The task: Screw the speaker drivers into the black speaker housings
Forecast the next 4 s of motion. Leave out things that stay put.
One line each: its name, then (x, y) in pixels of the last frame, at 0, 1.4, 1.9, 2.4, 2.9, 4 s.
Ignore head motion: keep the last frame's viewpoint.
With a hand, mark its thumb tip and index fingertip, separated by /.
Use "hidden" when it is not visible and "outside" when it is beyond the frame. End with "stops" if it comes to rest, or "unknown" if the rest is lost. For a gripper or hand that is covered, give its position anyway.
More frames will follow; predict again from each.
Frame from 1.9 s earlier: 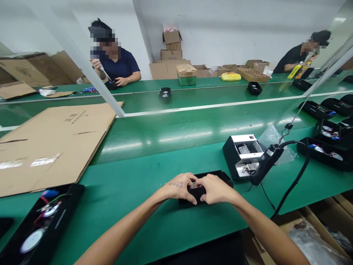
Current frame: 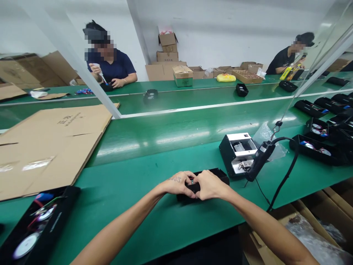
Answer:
black speaker housing with two drivers: (202, 185) (203, 196) (207, 189) stops
black corded electric screwdriver: (260, 160) (271, 174) (277, 153) (290, 156) (281, 166) (256, 195)
left hand: (196, 199)/(186, 194) (196, 216)/(192, 210) (200, 205)/(199, 203) (203, 208)/(200, 204) (204, 209)/(200, 204) (204, 210)/(203, 204)
right hand: (197, 196)/(195, 189) (257, 170)/(263, 169) (254, 151)/(259, 155) (265, 149)/(271, 150) (257, 161)/(262, 157) (230, 195)/(233, 189)

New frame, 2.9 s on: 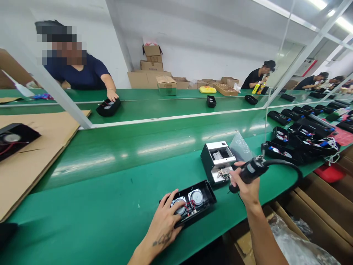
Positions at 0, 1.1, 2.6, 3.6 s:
black corded electric screwdriver: (249, 173) (227, 206) (233, 198) (275, 180)
left hand: (185, 227)/(181, 222) (185, 228)/(183, 221) (177, 225)/(177, 222) (190, 219)/(192, 217)
right hand: (230, 169)/(235, 166) (204, 209)/(207, 202) (221, 181)/(224, 177) (251, 174)/(257, 168)

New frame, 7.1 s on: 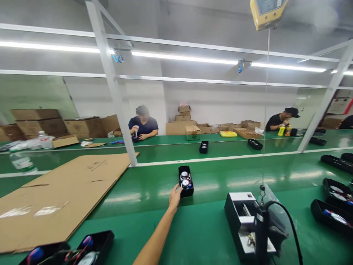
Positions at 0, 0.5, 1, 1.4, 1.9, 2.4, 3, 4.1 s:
black speaker housing with two drivers: (91, 250) outside outside outside outside outside outside outside

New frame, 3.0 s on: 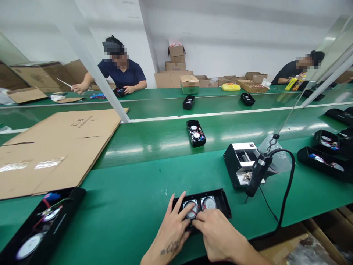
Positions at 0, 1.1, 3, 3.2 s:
black speaker housing with two drivers: (201, 210) (199, 196) (200, 210) (200, 209)
black corded electric screwdriver: (258, 174) (258, 174) (258, 173) (267, 185)
left hand: (187, 226)/(193, 221) (194, 211)/(183, 205) (193, 230)/(189, 224) (193, 229)/(188, 223)
right hand: (204, 239)/(196, 230) (195, 206)/(189, 195) (258, 173)/(262, 168) (255, 181)/(258, 178)

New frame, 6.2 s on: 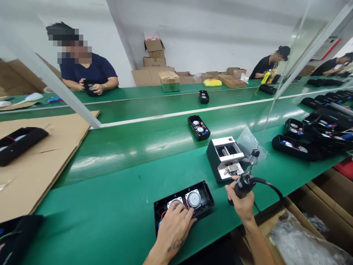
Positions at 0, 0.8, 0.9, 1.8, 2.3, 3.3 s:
black corded electric screwdriver: (242, 187) (246, 160) (245, 170) (255, 154) (257, 197) (233, 202)
right hand: (226, 185)/(232, 180) (229, 161)/(236, 160) (229, 169)/(234, 166) (236, 153)/(242, 153) (234, 194)/(238, 188) (209, 200)/(213, 195)

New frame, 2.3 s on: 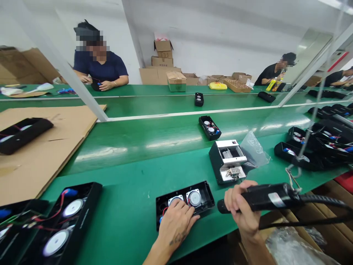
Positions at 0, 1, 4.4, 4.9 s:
black speaker housing with two drivers: (185, 205) (173, 193) (157, 135) (157, 135)
black speaker housing with two drivers: (65, 223) (65, 223) (149, 221) (178, 214)
black corded electric screwdriver: (259, 199) (233, 201) (236, 172) (236, 172)
narrow green circuit board: hidden hidden (149, 211) (183, 207)
left hand: (197, 213)/(191, 216) (197, 213)/(191, 216) (181, 229)/(188, 212) (154, 223)/(158, 219)
right hand: (238, 194)/(242, 189) (212, 198)/(217, 194) (182, 225)/(179, 212) (217, 219)/(199, 195)

